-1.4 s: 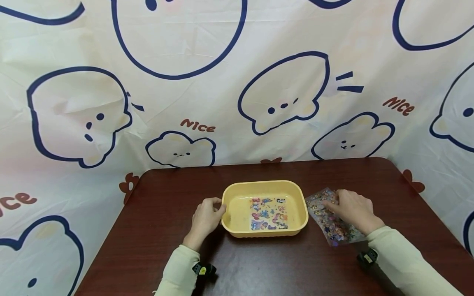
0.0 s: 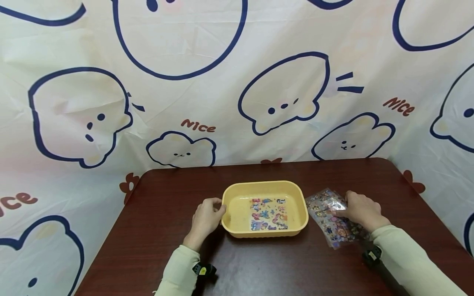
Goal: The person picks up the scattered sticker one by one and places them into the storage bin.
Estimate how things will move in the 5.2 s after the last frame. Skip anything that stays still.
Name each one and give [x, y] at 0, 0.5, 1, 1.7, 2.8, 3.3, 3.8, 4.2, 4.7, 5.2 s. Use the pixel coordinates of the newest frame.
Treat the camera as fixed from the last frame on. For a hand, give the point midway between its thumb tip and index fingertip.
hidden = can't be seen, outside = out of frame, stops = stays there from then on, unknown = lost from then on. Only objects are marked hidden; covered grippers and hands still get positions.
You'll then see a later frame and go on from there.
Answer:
clear cartoon sticker sheet: [338, 217] [339, 217] [337, 217] [339, 216] [339, 211] [340, 209] [342, 206] [342, 204] [339, 201] [331, 202]
right hand: [336, 210] [336, 204] [340, 204] [341, 203] [343, 198] [345, 196] [348, 192] [349, 190] [346, 189] [339, 191]

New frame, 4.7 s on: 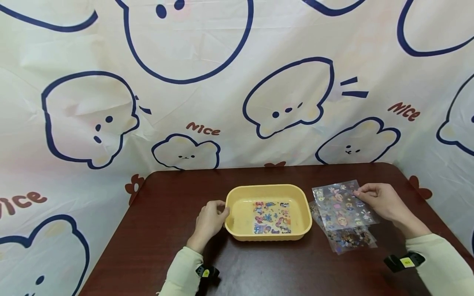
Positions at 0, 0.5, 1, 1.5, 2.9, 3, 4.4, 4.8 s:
clear cartoon sticker sheet: [343, 206] [335, 206] [328, 207] [319, 207] [299, 208] [297, 208] [272, 208] [269, 210]
right hand: [350, 194] [343, 195] [335, 196] [326, 198] [307, 197] [306, 197] [281, 195] [275, 199]

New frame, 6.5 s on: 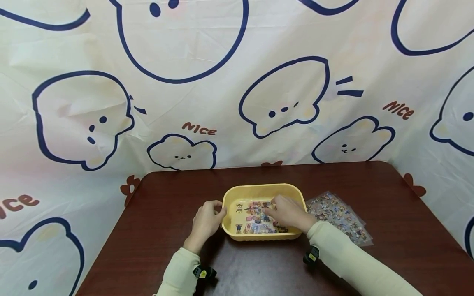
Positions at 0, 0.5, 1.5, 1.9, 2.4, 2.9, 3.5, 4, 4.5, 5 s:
right hand: [262, 213] [260, 205] [266, 198] [268, 196] [273, 195] [279, 193] [289, 191] [296, 192] [301, 192] [307, 193]

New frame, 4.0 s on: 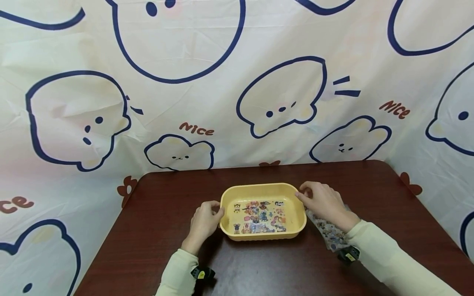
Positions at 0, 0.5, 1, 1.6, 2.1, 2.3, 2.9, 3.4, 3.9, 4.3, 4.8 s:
right hand: [294, 192] [299, 191] [304, 193] [309, 195] [315, 198] [318, 198] [325, 203] [330, 208] [333, 214] stops

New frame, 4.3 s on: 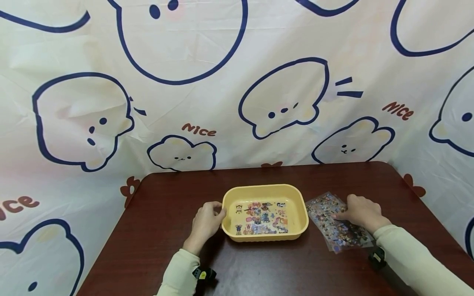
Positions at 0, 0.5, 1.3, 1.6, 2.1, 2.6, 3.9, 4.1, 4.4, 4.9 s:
clear cartoon sticker sheet: [341, 222] [340, 221] [339, 221] [340, 222] [342, 218] [343, 216] [341, 211] [340, 209] [335, 208] [327, 205]
right hand: [336, 217] [336, 215] [339, 208] [340, 207] [342, 204] [343, 201] [342, 194] [340, 193] [336, 191] [328, 190]

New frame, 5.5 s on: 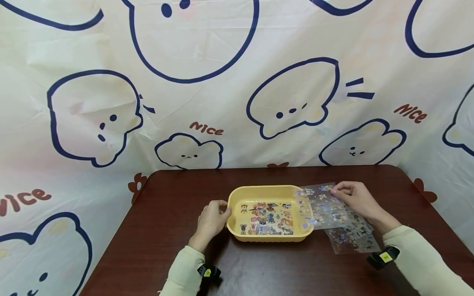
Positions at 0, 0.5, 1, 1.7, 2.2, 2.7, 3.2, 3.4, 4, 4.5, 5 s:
clear cartoon sticker sheet: [324, 206] [313, 207] [307, 208] [299, 206] [291, 206] [288, 208] [286, 212] [285, 212] [283, 215] [276, 219] [276, 219]
right hand: [326, 192] [319, 193] [313, 194] [307, 193] [301, 192] [296, 194] [293, 195] [292, 196] [289, 199] [292, 194] [293, 193]

